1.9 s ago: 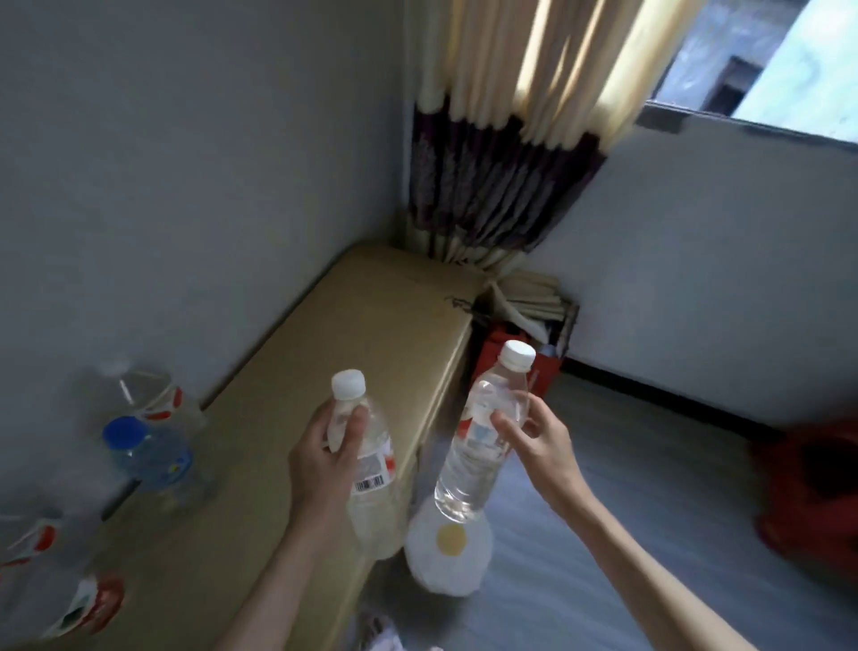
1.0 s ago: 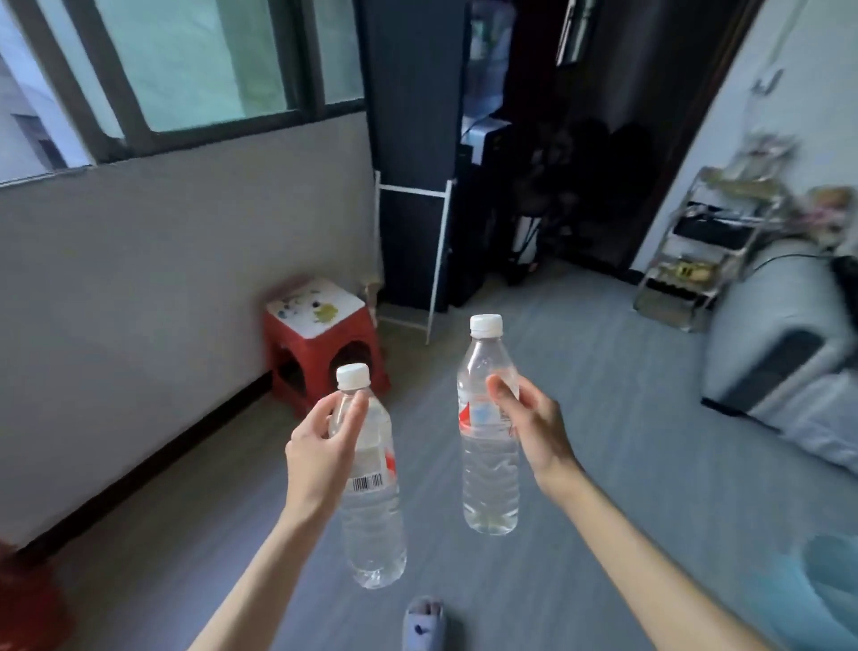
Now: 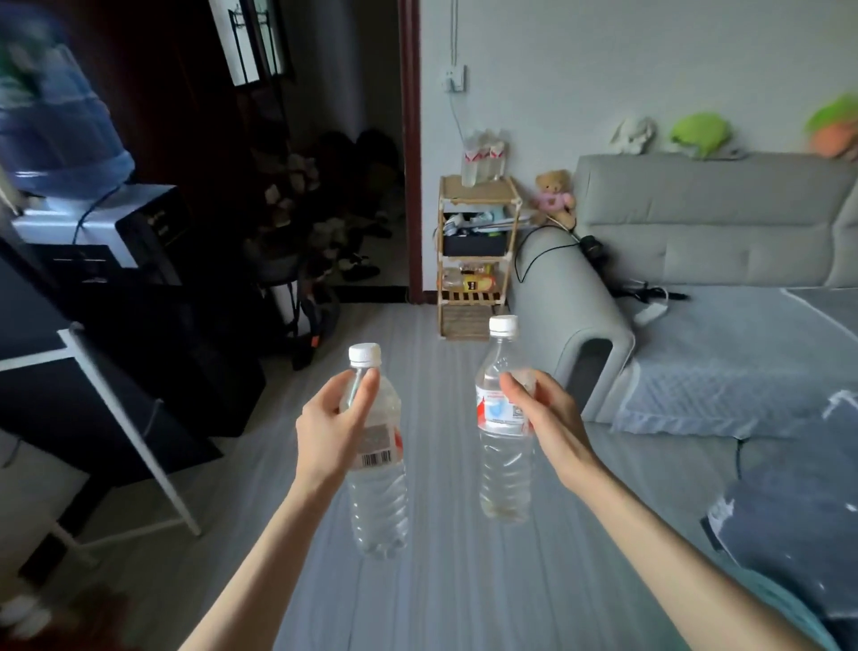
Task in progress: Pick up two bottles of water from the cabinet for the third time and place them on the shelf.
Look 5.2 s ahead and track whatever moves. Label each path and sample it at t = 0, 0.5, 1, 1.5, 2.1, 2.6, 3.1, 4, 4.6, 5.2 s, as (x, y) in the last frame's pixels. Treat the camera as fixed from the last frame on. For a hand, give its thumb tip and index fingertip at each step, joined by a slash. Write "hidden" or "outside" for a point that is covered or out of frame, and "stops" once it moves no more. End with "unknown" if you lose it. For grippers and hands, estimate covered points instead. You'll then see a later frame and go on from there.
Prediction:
white-capped water bottle with red and white label: (374, 454) (420, 283) (446, 202) (470, 167) (462, 148) (478, 145) (494, 142) (490, 144) stops
white-capped water bottle with red and white label: (504, 420) (501, 276) (500, 202) (516, 160) (496, 144) stops
left hand: (370, 373)/(361, 411) (421, 236)/(420, 256) (451, 177)/(450, 182) (475, 144)/(469, 154) (467, 127)/(461, 140) (483, 131)/(476, 138) (499, 136)/(492, 134) (480, 136)/(474, 133) (486, 131)/(485, 120) (489, 132)/(488, 129)
right hand: (501, 377)/(511, 399) (500, 248)/(500, 258) (499, 187)/(502, 189) (513, 150)/(516, 151) (494, 135)/(498, 141) (499, 138)/(504, 146) (499, 143)/(506, 143) (496, 136)/(495, 130) stops

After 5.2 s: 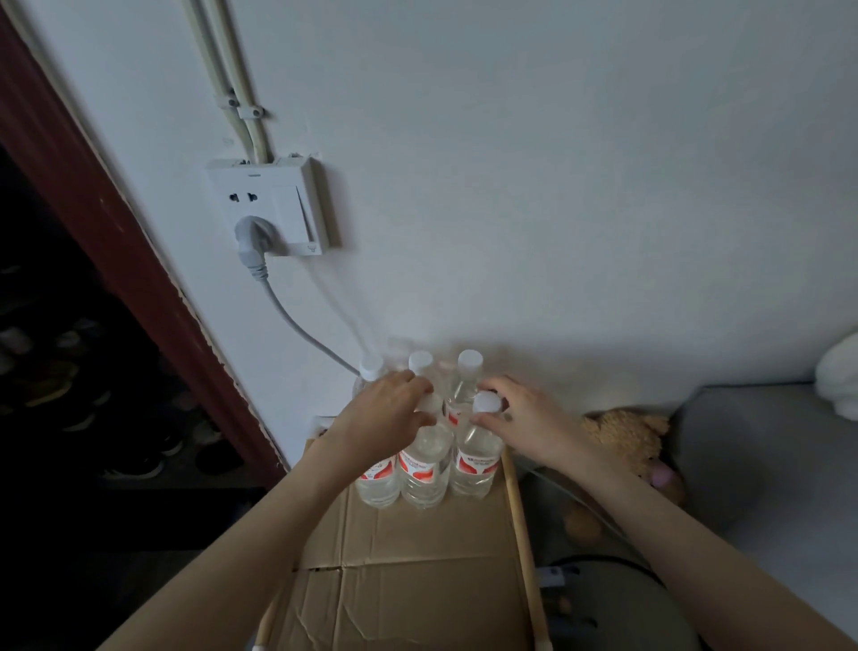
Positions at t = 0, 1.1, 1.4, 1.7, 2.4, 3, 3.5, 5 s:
left hand: (432, 408)/(433, 383) (447, 413)/(446, 386) (433, 429)/(446, 393) (446, 425)/(440, 391) (439, 434)/(446, 401) (428, 420)/(436, 390) (430, 421)/(434, 388) (364, 427)/(380, 386)
right hand: (467, 412)/(472, 381) (466, 427)/(465, 394) (479, 436)/(455, 396) (470, 426)/(476, 403) (470, 426)/(469, 404) (463, 419)/(459, 390) (469, 419)/(462, 385) (465, 444)/(467, 387)

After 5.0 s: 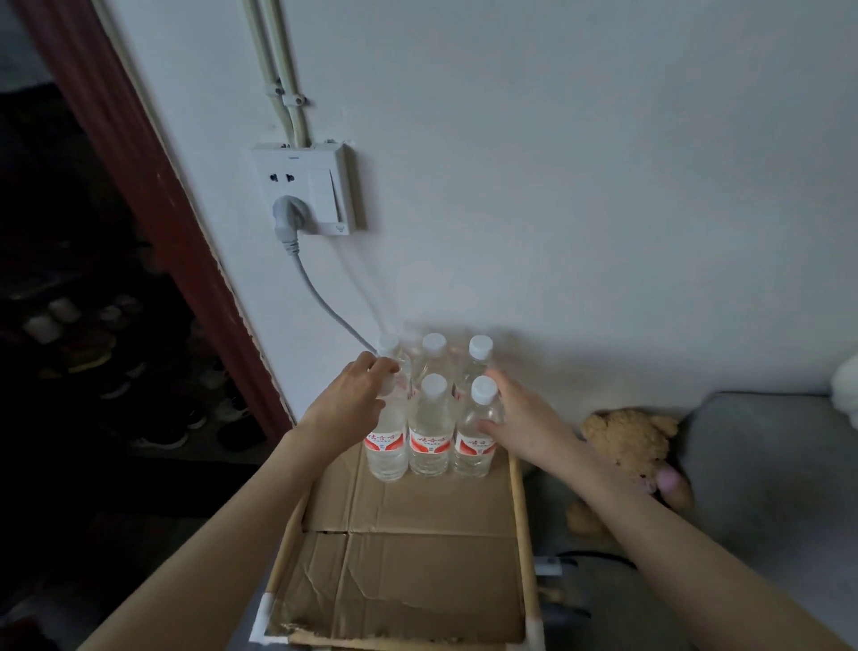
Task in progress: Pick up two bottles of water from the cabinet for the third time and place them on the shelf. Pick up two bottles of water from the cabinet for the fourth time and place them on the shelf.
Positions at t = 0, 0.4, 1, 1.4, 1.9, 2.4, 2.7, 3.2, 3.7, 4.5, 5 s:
white-capped water bottle with red and white label: (476, 432) (481, 452) stops
left hand: (377, 399)/(394, 362) (349, 454)/(348, 377) unknown
right hand: (471, 421)/(476, 369) (410, 413)/(405, 335) unknown

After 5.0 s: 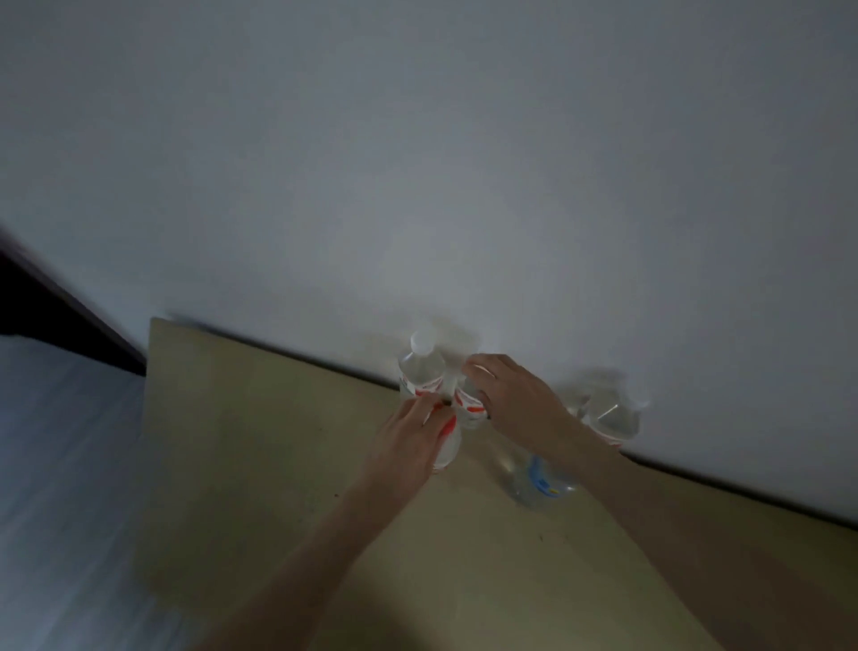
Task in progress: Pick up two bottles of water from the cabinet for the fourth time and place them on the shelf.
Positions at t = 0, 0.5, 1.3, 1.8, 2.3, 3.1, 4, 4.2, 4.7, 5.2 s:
red-capped water bottle: (442, 438) (421, 444) (307, 507) (361, 620) outside hidden hidden hidden hidden hidden
white-capped water bottle with red and white label: (422, 369) (418, 376) (422, 460) outside hidden hidden hidden hidden hidden hidden
left hand: (449, 437)/(453, 424) (412, 440)/(410, 429) (300, 474)/(310, 446) (355, 639)/(383, 602) unknown
right hand: (489, 406)/(469, 376) (427, 358)/(412, 328) (400, 440)/(429, 417) outside unknown

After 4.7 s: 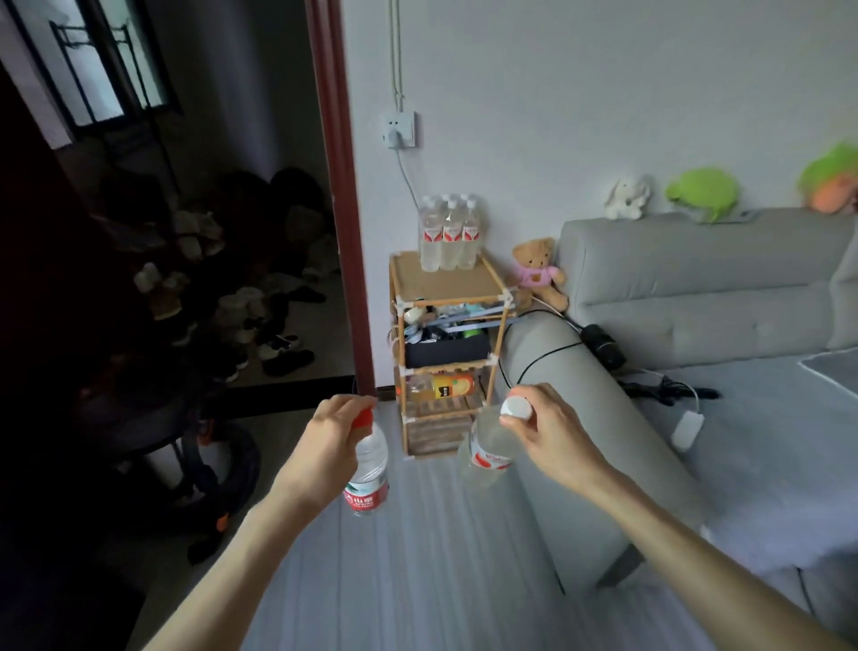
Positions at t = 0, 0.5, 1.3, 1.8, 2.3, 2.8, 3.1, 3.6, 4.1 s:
red-capped water bottle: (365, 466) (412, 301) (431, 219) (438, 210) stops
white-capped water bottle with red and white label: (491, 446) (493, 304) (459, 217) stops
left hand: (358, 424)/(370, 395) (399, 276)/(415, 265) (422, 219)/(440, 209) (439, 207)/(443, 206) (426, 212)/(429, 206) (426, 214)/(427, 204) (430, 215)/(430, 206) (433, 215)/(434, 207) (437, 213)/(429, 206)
right hand: (504, 416)/(506, 396) (493, 268)/(492, 262) (464, 204)/(463, 196) (461, 211)/(456, 203) (460, 213)/(463, 209) (458, 212)/(460, 208) (461, 215)/(463, 212) stops

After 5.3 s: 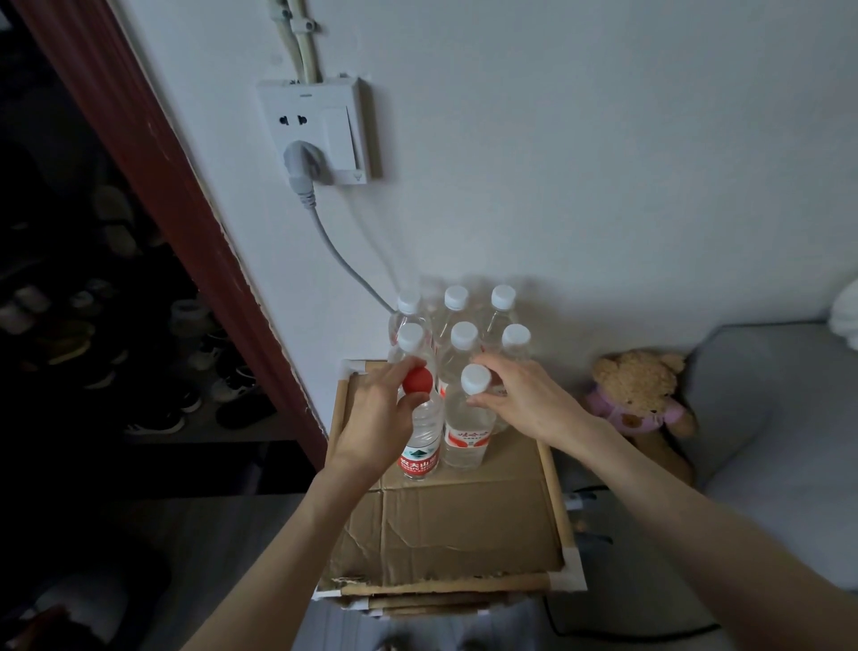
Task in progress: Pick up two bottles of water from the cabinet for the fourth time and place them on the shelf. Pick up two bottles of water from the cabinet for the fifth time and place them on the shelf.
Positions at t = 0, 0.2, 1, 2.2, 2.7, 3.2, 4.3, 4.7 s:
left hand: (423, 391)/(427, 366) (425, 394)/(426, 360) (434, 472)/(404, 436) (407, 481)/(371, 442) outside unknown
right hand: (463, 399)/(466, 373) (463, 402)/(465, 363) (453, 463)/(476, 427) (459, 497)/(481, 450) outside/(198, 587) unknown

